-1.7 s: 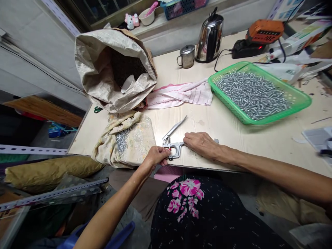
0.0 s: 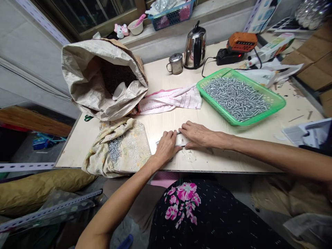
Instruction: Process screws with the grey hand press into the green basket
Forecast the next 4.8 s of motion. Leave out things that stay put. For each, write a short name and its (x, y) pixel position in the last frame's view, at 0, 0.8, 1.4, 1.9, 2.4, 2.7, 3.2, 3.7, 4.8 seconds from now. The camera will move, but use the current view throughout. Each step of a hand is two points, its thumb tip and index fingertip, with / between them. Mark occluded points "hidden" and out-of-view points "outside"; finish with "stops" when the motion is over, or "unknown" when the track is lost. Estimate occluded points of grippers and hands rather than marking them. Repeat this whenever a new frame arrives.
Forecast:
grey hand press: (177, 142) (163, 143) (159, 145) (158, 147) (165, 141) stops
small silver screw: hidden hidden hidden hidden hidden (152, 144) (159, 148) (159, 150) (160, 152)
left hand: (180, 147)/(178, 133) (188, 154)/(186, 142) (166, 163)/(168, 160) (127, 135)/(129, 137) (129, 132)/(130, 133) (149, 143)/(149, 144) (160, 148)/(159, 151) (160, 149)/(159, 152) (163, 150)/(159, 155)
right hand: (186, 147)/(183, 134) (180, 127)/(180, 125) (150, 146)/(152, 146) (161, 125)/(158, 127) (175, 142)/(176, 144) (176, 140)/(176, 143) (174, 140)/(176, 143) (176, 140)/(177, 144) (175, 145)/(170, 129)

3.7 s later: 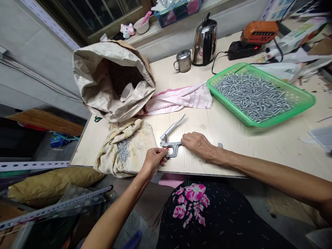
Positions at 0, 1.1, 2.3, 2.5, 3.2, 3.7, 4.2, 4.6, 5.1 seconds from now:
grey hand press: (173, 144) (173, 144) (173, 137) (170, 144) (169, 148) (169, 148) (171, 145) stops
left hand: (168, 151)/(167, 154) (171, 151)/(167, 156) (186, 143)/(184, 133) (198, 156)/(194, 143) (127, 150)/(128, 151) (128, 146)/(130, 147) (163, 152)/(163, 154) stops
right hand: (185, 141)/(186, 145) (183, 147)/(178, 130) (186, 137)/(185, 129) (185, 122)/(186, 123) (162, 142)/(162, 143) (183, 144)/(182, 142) (182, 144)/(182, 148) stops

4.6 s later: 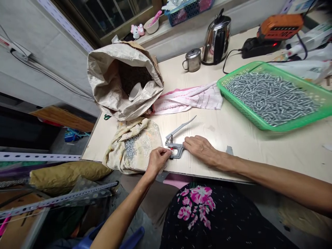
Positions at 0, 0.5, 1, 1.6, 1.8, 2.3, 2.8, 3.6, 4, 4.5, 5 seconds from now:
grey hand press: (177, 145) (178, 146) (177, 146) (178, 147) (178, 146) (178, 145) (184, 142) (178, 137) (173, 145) (173, 148) (173, 148)
left hand: (171, 151)/(171, 154) (171, 152)/(171, 155) (174, 153)/(172, 156) (175, 152)/(172, 156) (174, 153)/(171, 156) (173, 152)/(172, 156) (187, 148)/(186, 130) (190, 144)/(189, 134) (205, 159)/(201, 144) (137, 147)/(139, 147) (138, 138)/(141, 140)
right hand: (189, 144)/(188, 150) (188, 144)/(188, 149) (187, 144)/(187, 149) (186, 144)/(187, 148) (185, 149)/(184, 141) (186, 146)/(186, 135) (193, 149)/(189, 132) (190, 139)/(191, 128) (178, 131)/(177, 130) (166, 145)/(168, 147) (209, 124)/(207, 124)

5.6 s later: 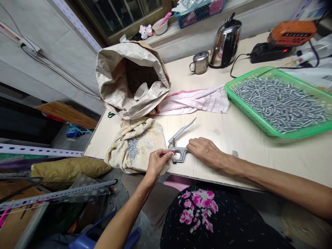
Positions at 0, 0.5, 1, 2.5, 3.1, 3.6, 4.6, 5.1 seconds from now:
grey hand press: (179, 149) (180, 149) (180, 149) (189, 143) (180, 150) (184, 152) stops
left hand: (174, 153)/(172, 154) (176, 155)/(173, 159) (177, 156)/(171, 162) (194, 148)/(192, 141) (208, 164)/(203, 146) (207, 182)/(206, 173) (152, 149)/(154, 150) (153, 152)/(154, 154)
right hand: (191, 147)/(192, 152) (192, 148)/(192, 153) (192, 147)/(191, 152) (199, 145)/(200, 142) (195, 131)/(195, 129) (176, 159)/(179, 159) (239, 99)/(230, 91) (200, 151)/(200, 151)

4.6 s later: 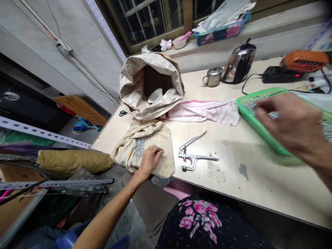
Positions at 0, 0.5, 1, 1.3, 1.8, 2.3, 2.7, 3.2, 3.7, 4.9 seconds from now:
grey hand press: (191, 157) (191, 157) (192, 157) (193, 156) (193, 156) (192, 156) (192, 156) (193, 156) (204, 151) (189, 154)
small silver screw: hidden hidden (176, 156) (185, 162) (184, 162) (184, 164) (185, 163) (185, 164) hidden hidden
left hand: (160, 151)/(161, 152) (159, 154)/(160, 156) (175, 157)/(175, 157) (187, 162)/(183, 164) (186, 162)/(183, 165) (186, 163)/(183, 167) (187, 163)/(182, 167) (187, 161)/(183, 164) (204, 157)/(206, 146) (214, 182)/(213, 174)
right hand: (254, 111)/(245, 104) (208, 159)/(207, 159) (209, 157)/(209, 162) (211, 157)/(210, 163) (210, 157)/(210, 163) (207, 159)/(206, 158) (205, 162)/(199, 140) (204, 159)/(205, 148) (211, 157)/(210, 147) (184, 157)/(186, 158)

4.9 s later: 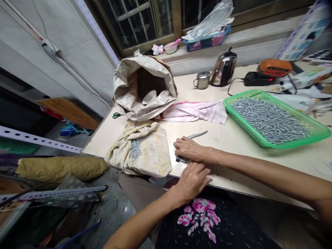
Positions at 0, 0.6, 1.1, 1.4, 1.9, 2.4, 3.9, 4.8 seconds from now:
grey hand press: (184, 151) (182, 146) (182, 146) (182, 146) (182, 146) (182, 146) (194, 142) (194, 140)
small silver screw: hidden hidden hidden (161, 142) (157, 146) (149, 149) (180, 156) (181, 157)
left hand: (208, 177)/(207, 170) (145, 139)/(147, 139) (146, 138)/(147, 139) (160, 141)/(160, 142) (158, 148)/(157, 148) (153, 151)/(150, 149) (184, 156)/(179, 158) (185, 158)/(180, 159)
right hand: (179, 155)/(181, 156) (246, 105)/(243, 103) (195, 155)/(195, 156) (175, 147)/(175, 144) (157, 145)/(157, 147) (161, 141)/(157, 138) (197, 149)/(197, 152) (196, 151)/(196, 154)

